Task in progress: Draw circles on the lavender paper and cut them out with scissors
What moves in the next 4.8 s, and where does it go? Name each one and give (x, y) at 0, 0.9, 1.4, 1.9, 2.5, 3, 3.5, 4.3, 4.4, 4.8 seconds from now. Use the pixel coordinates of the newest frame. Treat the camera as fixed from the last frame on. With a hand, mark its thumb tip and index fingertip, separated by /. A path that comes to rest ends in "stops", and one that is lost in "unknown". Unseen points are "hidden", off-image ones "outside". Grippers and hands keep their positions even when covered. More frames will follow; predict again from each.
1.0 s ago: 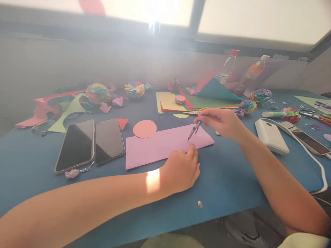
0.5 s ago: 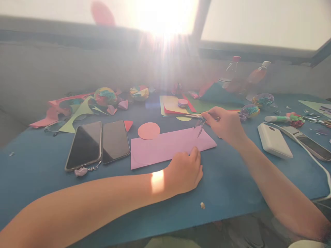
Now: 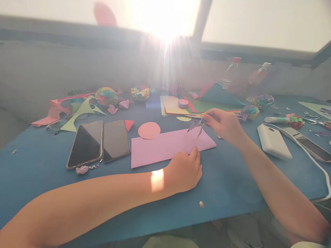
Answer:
blue and silver drawing compass: (198, 125) (198, 127) (196, 126) (201, 125) (201, 126) (201, 126) (202, 125) (202, 126) (203, 125) (207, 128)
left hand: (201, 167)/(198, 153) (27, 111)/(32, 122) (85, 148)/(56, 159) unknown
right hand: (203, 117)/(204, 121) (200, 117)/(202, 121) (201, 119)/(203, 120) (207, 117)/(211, 120) (206, 118)/(211, 121) (207, 119)/(210, 121) (207, 114)/(209, 120) (208, 113)/(212, 121) (209, 114)/(213, 123) (212, 116)/(215, 125)

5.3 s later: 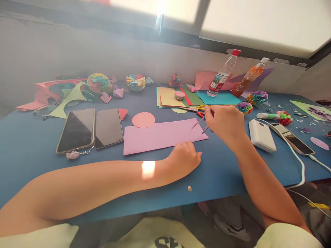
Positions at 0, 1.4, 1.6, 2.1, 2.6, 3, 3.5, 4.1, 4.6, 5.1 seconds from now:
blue and silver drawing compass: (204, 121) (200, 116) (199, 117) (193, 117) (198, 115) (200, 115) (202, 118) (204, 121) stops
left hand: (197, 154)/(185, 157) (199, 155)/(186, 158) (199, 155)/(186, 157) (200, 154)/(187, 157) (201, 153)/(188, 157) (201, 153)/(187, 157) (201, 153)/(188, 157) (200, 153)/(187, 156) (200, 152)/(189, 154) (199, 154)/(201, 145)
right hand: (208, 108)/(209, 117) (205, 111)/(208, 115) (205, 112)/(206, 114) (200, 113)/(194, 111) (202, 111)/(202, 109) (204, 112)/(206, 112) (206, 111)/(212, 110) (203, 115)/(212, 115) (201, 117)/(210, 119) (200, 115)/(210, 121)

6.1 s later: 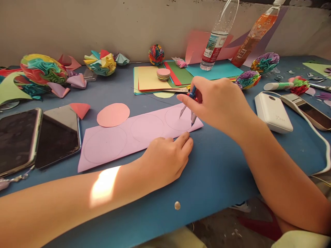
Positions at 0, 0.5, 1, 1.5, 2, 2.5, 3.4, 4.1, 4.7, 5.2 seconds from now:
blue and silver drawing compass: (190, 103) (174, 103) (184, 120) hidden hidden hidden hidden hidden hidden hidden
right hand: (180, 96)/(191, 98) (172, 107)/(168, 105) (189, 118)/(190, 120) (196, 131)/(200, 129) (196, 130)/(200, 128) (196, 130)/(201, 127) (204, 129)/(211, 126) (212, 125)/(217, 122) (208, 125)/(213, 122) (205, 104)/(208, 105)

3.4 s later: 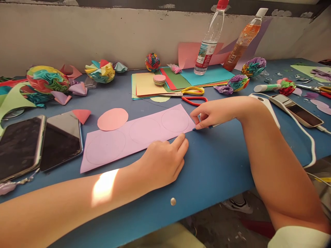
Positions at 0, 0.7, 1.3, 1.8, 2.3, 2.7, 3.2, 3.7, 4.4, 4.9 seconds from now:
pink folded paper flower piece on a thread: (174, 68) (174, 68) (174, 68) (174, 68) (174, 68) (174, 68) (174, 68) (174, 68) (173, 68) (154, 85)
left hand: (181, 155)/(184, 144) (182, 156)/(183, 144) (182, 156)/(183, 145) (182, 157)/(183, 146) (182, 156)/(183, 145) (182, 156)/(181, 148) (181, 158)/(179, 156) (180, 159)/(179, 154) (180, 159)/(180, 150) (149, 111)/(139, 89)
right hand: (197, 130)/(204, 127) (204, 126)/(209, 123) (200, 126)/(206, 124) (198, 107)/(200, 107) (180, 103)/(179, 105) (176, 107)/(178, 110) (166, 109)/(164, 106) (148, 103)/(148, 105) (170, 70)/(174, 69) (144, 78)/(162, 92)

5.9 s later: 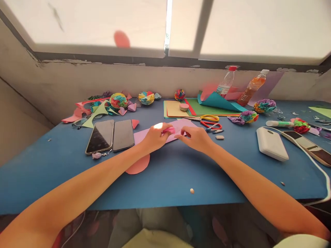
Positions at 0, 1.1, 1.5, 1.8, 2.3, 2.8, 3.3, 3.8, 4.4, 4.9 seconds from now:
lavender paper strip: (168, 135) (167, 135) (166, 137) (166, 137) (166, 137) (164, 137) (161, 124) (161, 125) (160, 128) (170, 149)
pink folded paper flower piece on a thread: (169, 130) (160, 124) (159, 122) (160, 124) (159, 125) (161, 127) stops
left hand: (169, 131)/(171, 133) (170, 121)/(159, 133) (170, 124)/(158, 134) (170, 125)/(171, 125) (171, 129)/(159, 129) (164, 133)/(156, 130) (166, 132)/(156, 132) (168, 126)/(158, 135) (168, 127)/(158, 136) (168, 123)/(158, 134)
right hand: (175, 135)/(182, 135) (183, 132)/(189, 133) (184, 128)/(192, 135) (183, 130)/(191, 135) (184, 130)/(191, 133) (185, 128)/(192, 133) (229, 95)/(212, 115) (180, 113)/(184, 117) unknown

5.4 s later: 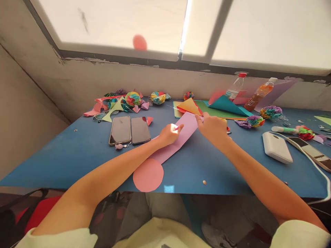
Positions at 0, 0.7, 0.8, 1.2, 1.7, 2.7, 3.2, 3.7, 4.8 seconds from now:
lavender paper strip: (175, 140) (176, 139) (173, 141) (173, 142) (171, 142) (165, 144) stops
pink paper circle: (148, 175) (145, 173) (157, 166) (207, 102) (196, 120) stops
pink folded paper flower piece on a thread: (175, 128) (176, 128) (176, 128) (177, 129) (185, 144) hidden hidden hidden hidden
left hand: (183, 125)/(173, 132) (182, 126)/(175, 132) (183, 126)/(175, 132) (184, 129)/(176, 134) (184, 143)/(183, 147) (176, 124)/(164, 128) unknown
right hand: (199, 117)/(204, 121) (159, 180)/(157, 176) (174, 171)/(172, 172) (216, 108)/(217, 109) (201, 123)/(199, 125) (206, 126)/(207, 130) (203, 128)/(205, 133) (204, 129)/(206, 132) (206, 130)/(206, 133)

